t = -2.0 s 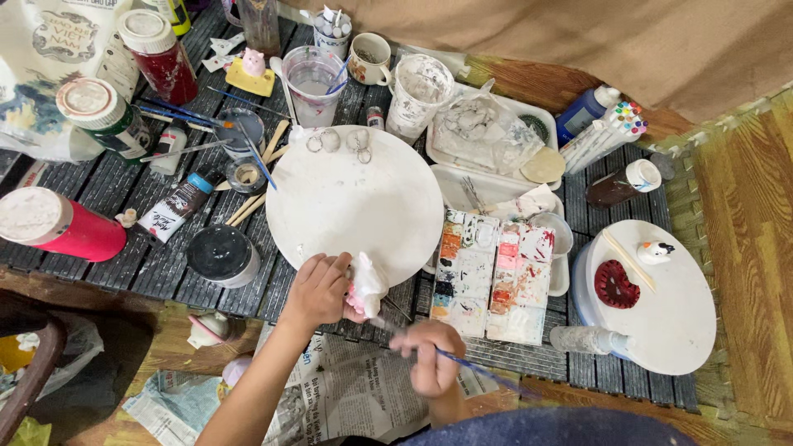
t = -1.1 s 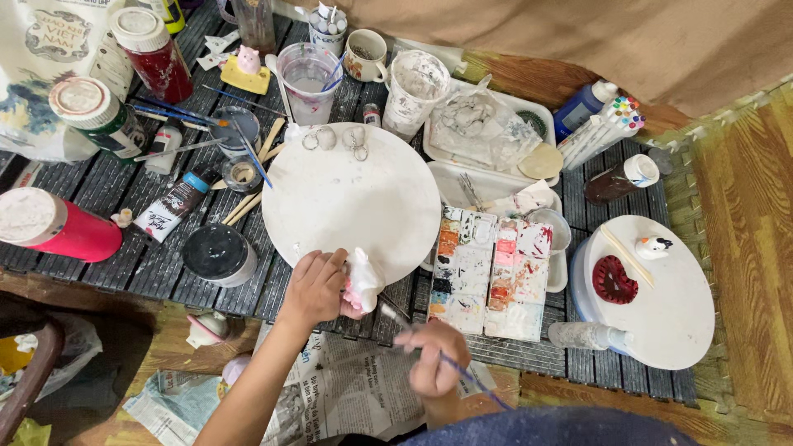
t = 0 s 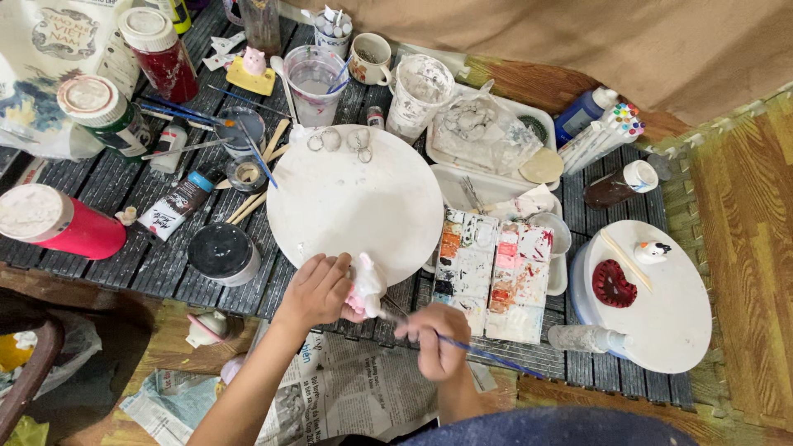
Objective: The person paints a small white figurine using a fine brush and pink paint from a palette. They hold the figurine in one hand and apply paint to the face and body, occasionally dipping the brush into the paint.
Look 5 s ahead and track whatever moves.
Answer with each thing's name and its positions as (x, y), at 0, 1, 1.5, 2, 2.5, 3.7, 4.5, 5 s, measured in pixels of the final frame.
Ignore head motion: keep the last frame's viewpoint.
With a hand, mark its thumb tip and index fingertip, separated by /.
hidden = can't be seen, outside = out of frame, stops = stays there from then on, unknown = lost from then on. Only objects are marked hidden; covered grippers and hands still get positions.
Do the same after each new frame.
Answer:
small white and pink figurine: (367, 286) (356, 285) (342, 255) (368, 247) (370, 261) (427, 247) stops
fine blue-handled paintbrush: (461, 346) (455, 296) (451, 288) (439, 293) (448, 304) (431, 333) (437, 326) (438, 334)
left hand: (371, 304)/(344, 276) (360, 309)/(334, 282) (349, 278)/(317, 251) (363, 264)/(348, 235) (354, 268)/(355, 251) (347, 290)/(330, 262) (334, 307)/(305, 280) (342, 313)/(321, 287)
right hand: (428, 322)/(413, 327) (433, 291)/(420, 296) (434, 276)/(424, 276) (422, 276)/(415, 273) (431, 290)/(428, 291) (407, 322)/(408, 321) (414, 313)/(413, 314) (417, 318)/(416, 318)

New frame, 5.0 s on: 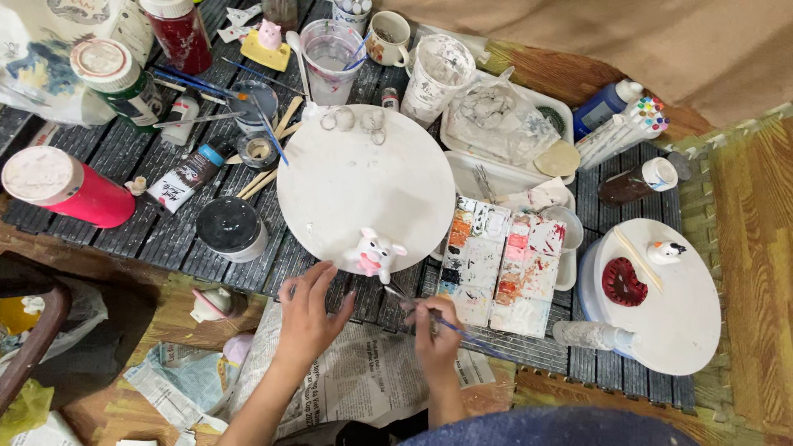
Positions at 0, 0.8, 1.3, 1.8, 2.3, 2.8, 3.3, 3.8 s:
fine blue-handled paintbrush: (444, 322) (455, 328) (451, 318) (452, 313) (438, 322) (446, 310) (460, 312) (440, 309)
left hand: (349, 296)/(331, 268) (371, 310)/(370, 286) (385, 316)/(387, 293) (387, 316)/(391, 296) (387, 317)/(390, 296) (387, 317)/(390, 296) (382, 317)/(385, 299) (380, 319)/(381, 302)
right hand: (423, 305)/(423, 305) (438, 308)/(446, 309) (441, 291)/(447, 296) (442, 285)/(447, 288) (429, 296)/(432, 297) (436, 288)/(437, 290) (448, 288)/(449, 291) (426, 278)/(431, 277)

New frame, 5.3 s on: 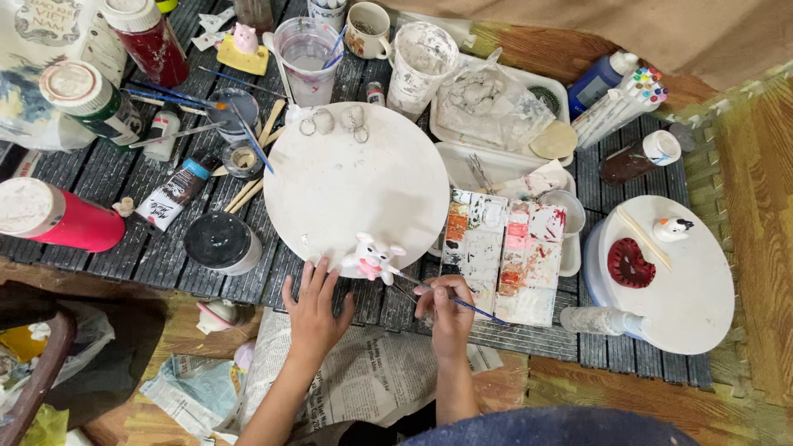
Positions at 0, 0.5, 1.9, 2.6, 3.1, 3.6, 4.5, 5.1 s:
fine blue-handled paintbrush: (449, 297) (451, 292) (430, 321) (438, 324) (500, 326) (518, 324) (470, 194) (544, 248)
left hand: (347, 294)/(333, 270) (346, 296)/(334, 271) (345, 295)/(334, 270) (346, 297)/(335, 270) (356, 303)/(346, 274) (354, 297)/(351, 270) (388, 301)/(390, 272) (391, 304)/(387, 277)
right hand: (441, 287)/(434, 286) (445, 284)/(439, 284) (419, 306)/(418, 299) (427, 304)/(419, 304) (494, 308)/(482, 305) (519, 309)/(509, 305) (447, 188)/(452, 189) (521, 232)/(525, 229)

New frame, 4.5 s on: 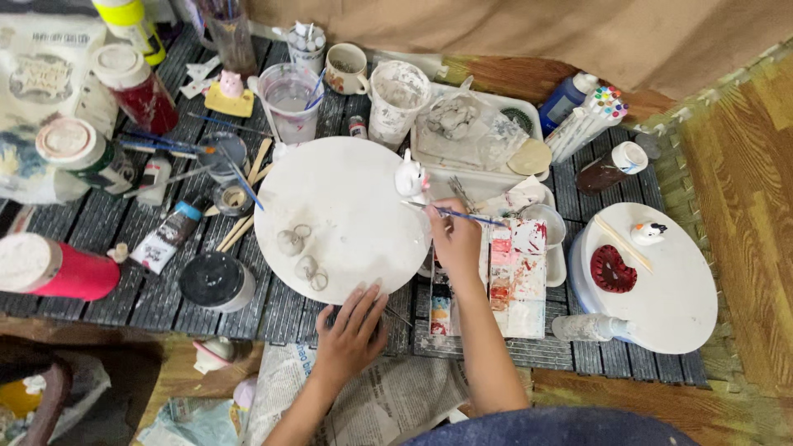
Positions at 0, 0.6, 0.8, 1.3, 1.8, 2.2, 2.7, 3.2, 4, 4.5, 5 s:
fine blue-handled paintbrush: (454, 213) (528, 260) (568, 312) (594, 365) (593, 367) (586, 357) (471, 286) (465, 263) (477, 256) (491, 250) (458, 253)
left hand: (382, 324)/(382, 295) (385, 327)/(379, 301) (379, 328)/(368, 302) (369, 325)/(361, 303) (368, 324)/(360, 302) (367, 325)/(360, 302) (370, 325)/(369, 302) stops
right hand: (431, 209)/(436, 210) (505, 246)/(509, 243) (552, 299)/(551, 295) (582, 349)/(581, 352) (576, 351)/(576, 351) (574, 348)/(571, 347) (452, 269)/(463, 268) (445, 241)/(449, 238) (459, 233)/(461, 231) (468, 231)/(470, 231) (443, 239)/(445, 236)

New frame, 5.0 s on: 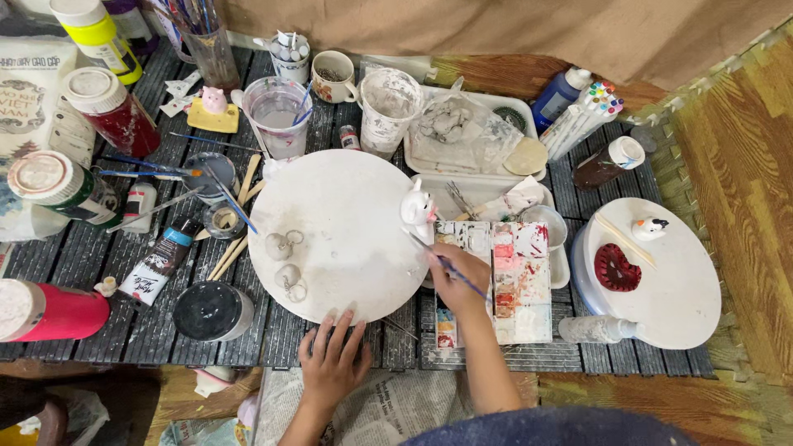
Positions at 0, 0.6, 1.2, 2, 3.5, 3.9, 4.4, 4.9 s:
fine blue-handled paintbrush: (449, 266) (449, 270) (451, 268) (434, 267) (470, 264) (463, 260) (463, 260) (475, 285)
left hand: (363, 344)/(360, 322) (364, 344)/(359, 321) (363, 343)/(360, 320) (363, 343)/(360, 320) (364, 341)/(360, 319) (363, 341)/(359, 319) (364, 341)/(360, 319) (342, 342)/(328, 318)
right hand: (433, 253)/(434, 250) (432, 253)/(435, 249) (436, 253)/(440, 249) (424, 253)/(426, 248) (452, 245)/(453, 243) (446, 243)/(448, 240) (446, 243)/(448, 239) (454, 269)/(454, 262)

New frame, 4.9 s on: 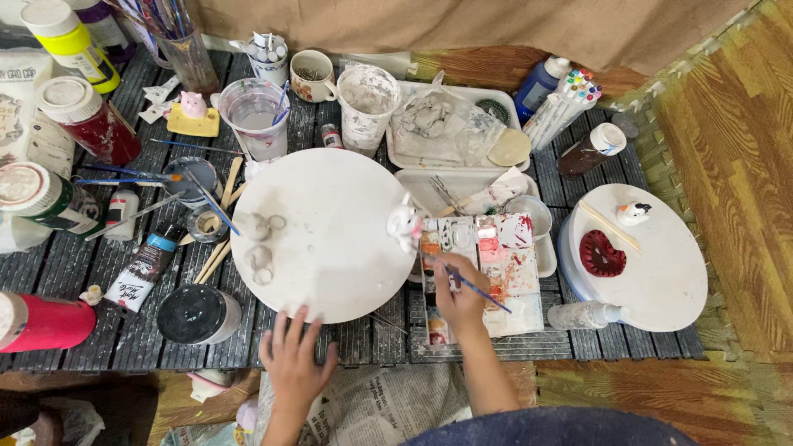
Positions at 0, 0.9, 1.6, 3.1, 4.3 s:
fine blue-handled paintbrush: (460, 279) (450, 288) (452, 309) (456, 338) (438, 342)
left hand: (331, 341)/(316, 317) (324, 337)/(304, 313) (326, 339)/(305, 315) (334, 358)/(315, 324) (322, 351)/(305, 328)
right hand: (439, 263)/(438, 257) (428, 271)/(431, 265) (435, 295)/(435, 291) (447, 333)/(447, 325) (429, 332)/(431, 329)

